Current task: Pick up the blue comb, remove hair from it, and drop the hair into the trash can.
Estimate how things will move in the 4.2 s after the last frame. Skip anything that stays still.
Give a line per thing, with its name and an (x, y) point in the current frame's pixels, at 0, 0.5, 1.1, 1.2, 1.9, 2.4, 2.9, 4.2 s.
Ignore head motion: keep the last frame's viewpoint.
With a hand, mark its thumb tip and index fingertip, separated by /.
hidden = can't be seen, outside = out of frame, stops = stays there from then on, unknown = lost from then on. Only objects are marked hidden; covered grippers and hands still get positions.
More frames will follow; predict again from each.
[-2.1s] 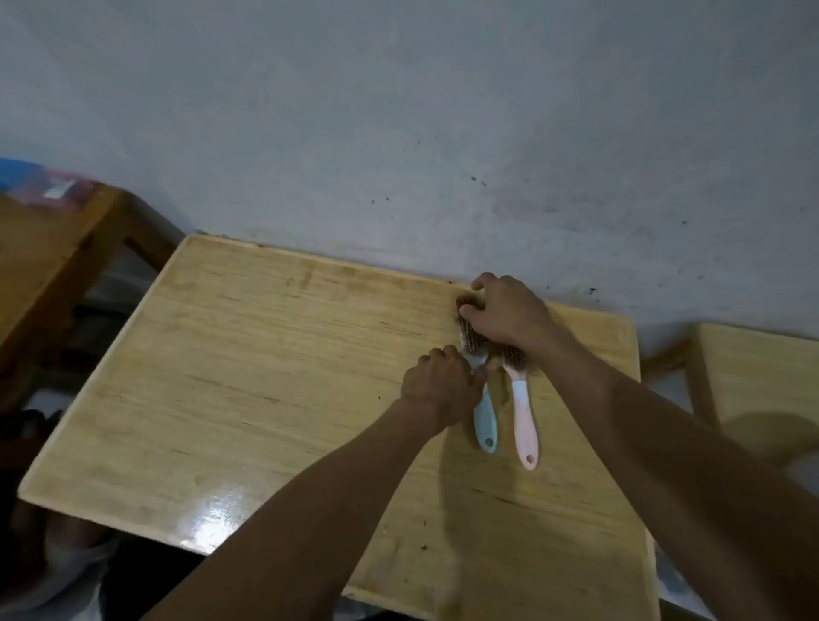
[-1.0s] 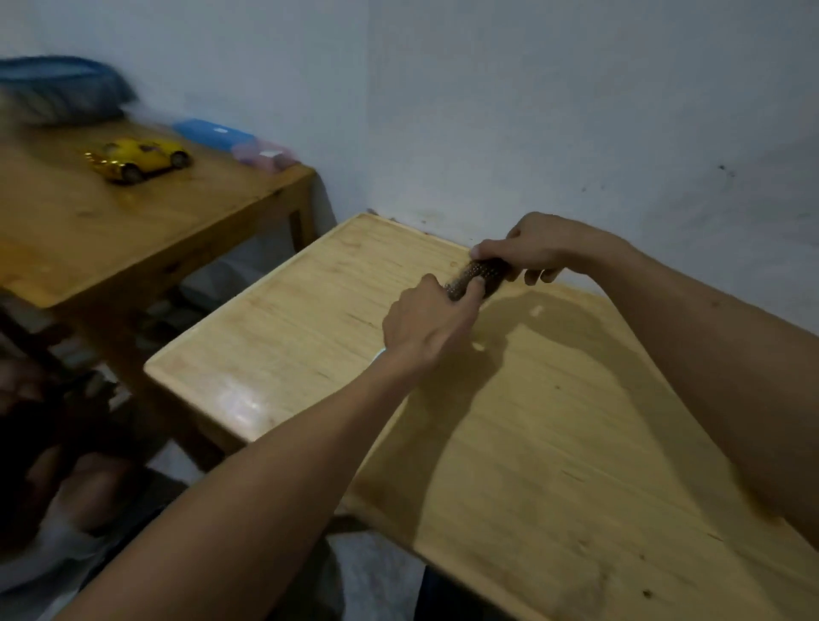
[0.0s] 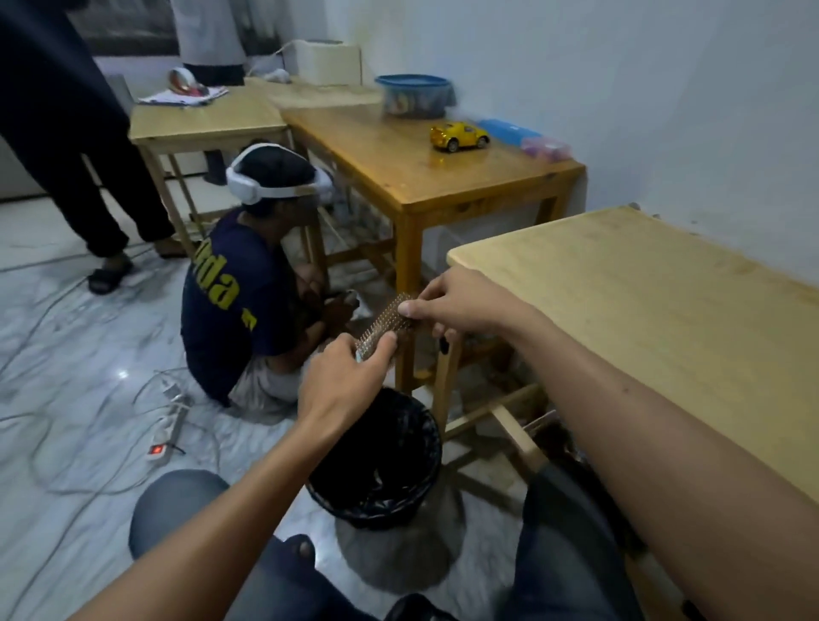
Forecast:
light blue hairbrush: (370, 341) (356, 416) (338, 435) (336, 439) (335, 437) (345, 430) (339, 420) (337, 416)
clump of brown hair: (388, 324) (373, 401) (367, 419) (365, 423) (365, 419) (368, 413) (364, 401) (370, 400)
left hand: (391, 326)/(368, 363) (374, 406)/(351, 435) (350, 425)/(328, 461) (346, 430)/(320, 466) (345, 429)/(318, 463) (357, 423)/(330, 451) (350, 412)/(323, 442) (350, 408)/(318, 441)
right hand: (401, 301)/(417, 312) (389, 399)/(394, 390) (415, 403)/(416, 410) (417, 400)/(418, 408) (417, 400)/(417, 402) (381, 409)/(382, 411) (387, 383)/(390, 376) (385, 390)/(387, 388)

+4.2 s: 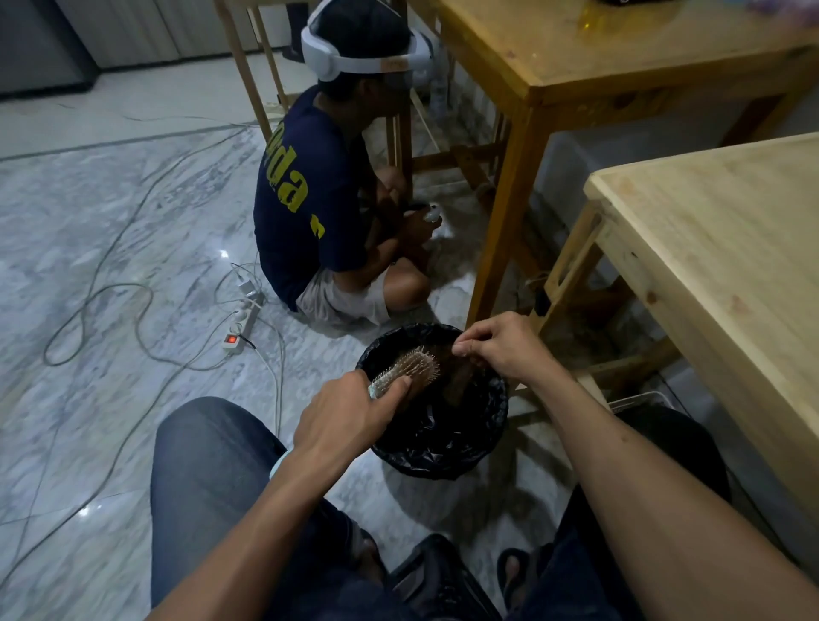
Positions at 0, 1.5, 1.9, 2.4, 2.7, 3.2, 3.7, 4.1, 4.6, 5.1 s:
light blue hairbrush: (388, 379) (367, 353) (376, 368) (361, 355) (364, 349) (369, 345) (343, 341) (376, 345) (376, 335) (323, 321)
clump of brown hair: (433, 362) (436, 367) (438, 362) (417, 357) (413, 362) (421, 347) (410, 342) (435, 361) (448, 367) (459, 367)
left hand: (405, 372)/(361, 404) (387, 346)/(337, 379) (401, 380)/(358, 387) (383, 362)/(338, 375) (385, 352)/(347, 374) (389, 349)/(354, 360) (362, 340)/(320, 370) (393, 348)/(361, 364) (391, 330)/(362, 367) (333, 316)/(327, 356)
right hand: (453, 350)/(456, 347) (464, 346)/(444, 311) (468, 336)/(465, 337) (459, 327)/(450, 300) (433, 332)/(437, 336) (442, 331)/(440, 295) (480, 335)/(481, 334) (472, 337)/(462, 298) (442, 332)/(443, 346) (489, 340)/(487, 355)

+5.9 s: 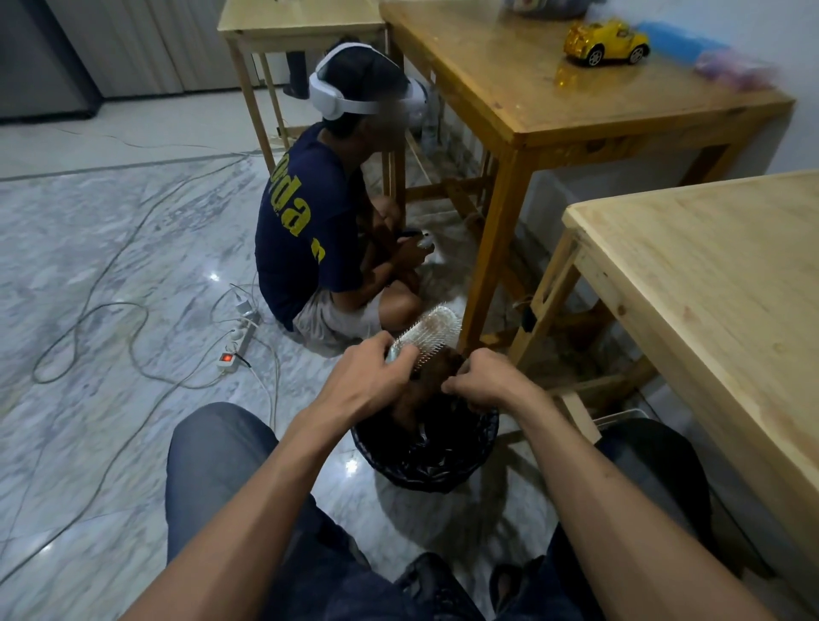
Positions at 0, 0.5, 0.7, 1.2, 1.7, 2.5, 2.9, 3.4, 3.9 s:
light blue hairbrush: (412, 343) (380, 336) (361, 332) (385, 338) (402, 341) (404, 347) (366, 339) (407, 337) (401, 337)
clump of brown hair: (425, 391) (433, 411) (452, 396) (395, 406) (395, 410) (403, 417) (398, 419) (408, 399) (416, 409)
left hand: (413, 342)/(387, 367) (369, 357)/(379, 357) (353, 358)/(362, 358) (367, 347)/(373, 350) (386, 350)/(389, 348) (384, 354)/(391, 352) (349, 348)/(357, 349) (386, 343)/(396, 333) (381, 347)/(389, 344)
right hand: (448, 383)/(459, 387) (454, 347)/(449, 348) (472, 337)/(467, 338) (447, 328)/(442, 341) (423, 322)/(434, 329) (435, 317)/(437, 319) (478, 324)/(473, 337) (432, 318)/(428, 329) (480, 324)/(472, 331)

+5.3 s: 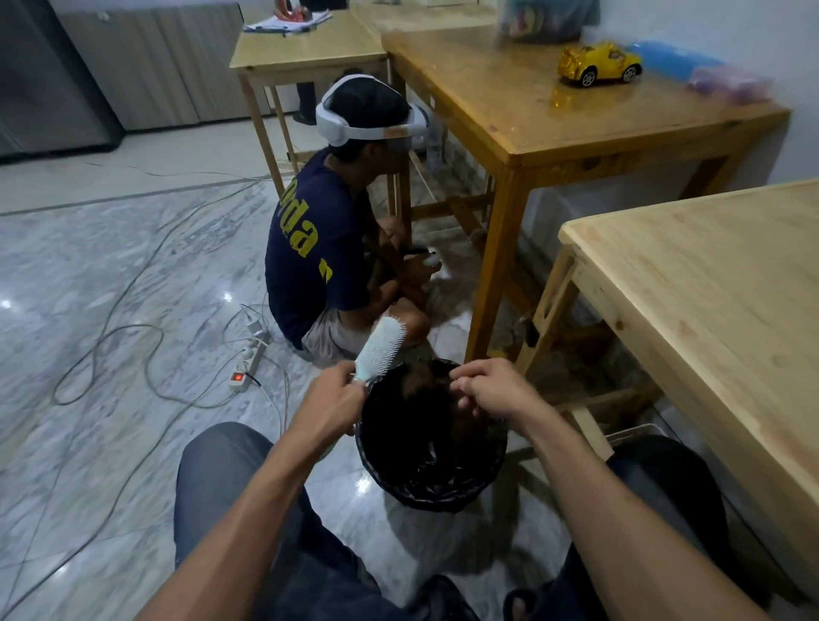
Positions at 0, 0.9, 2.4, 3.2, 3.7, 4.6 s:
light blue hairbrush: (371, 362) (386, 357) (384, 364) (360, 357) (389, 361) (369, 354)
clump of brown hair: (442, 403) (431, 451) stops
left hand: (355, 383)/(368, 378) (362, 375)/(371, 346) (359, 383)/(368, 369) (339, 384)/(338, 370) (374, 391)/(369, 368) (341, 368)/(346, 349)
right hand: (462, 379)/(453, 375) (458, 330)/(455, 350) (436, 350)/(452, 330) (457, 371)/(449, 382) (433, 344)/(440, 341) (413, 342)/(409, 350)

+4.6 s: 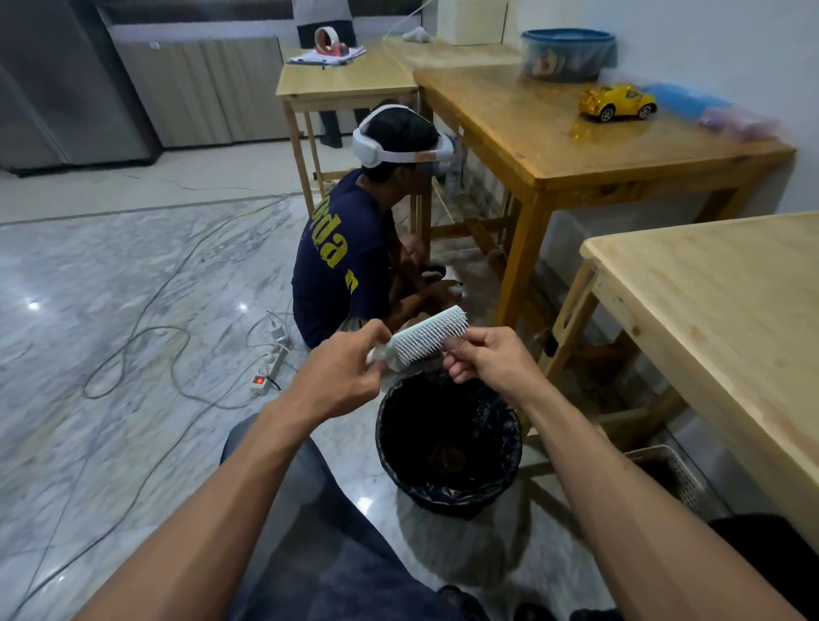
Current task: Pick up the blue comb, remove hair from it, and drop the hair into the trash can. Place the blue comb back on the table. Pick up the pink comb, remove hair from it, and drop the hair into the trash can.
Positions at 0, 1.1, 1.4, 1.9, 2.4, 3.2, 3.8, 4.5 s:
light blue hairbrush: (404, 350) (422, 334) (465, 288) (706, 264) outside outside outside outside
left hand: (380, 360)/(386, 343) (412, 345)/(411, 322) (454, 309)/(455, 281) (735, 269)/(722, 255) outside outside outside unknown
right hand: (445, 341)/(441, 348) (460, 307)/(461, 310) (509, 257)/(508, 262) outside outside outside outside outside

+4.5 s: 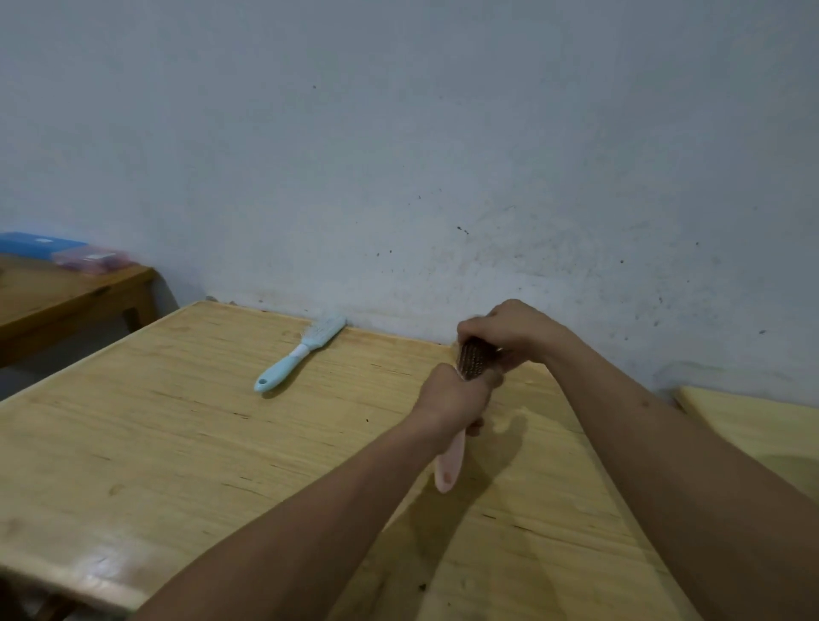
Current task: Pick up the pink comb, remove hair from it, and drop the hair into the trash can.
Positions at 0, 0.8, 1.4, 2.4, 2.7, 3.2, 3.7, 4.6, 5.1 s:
pink hairbrush: (465, 391) outside outside outside outside outside outside outside outside
clump of brown hair: (477, 356) outside outside outside outside outside outside outside outside
left hand: (501, 371)/(481, 385) outside outside outside outside outside outside outside outside
right hand: (460, 340)/(473, 348) (37, 401)/(35, 381) outside outside outside outside outside outside outside

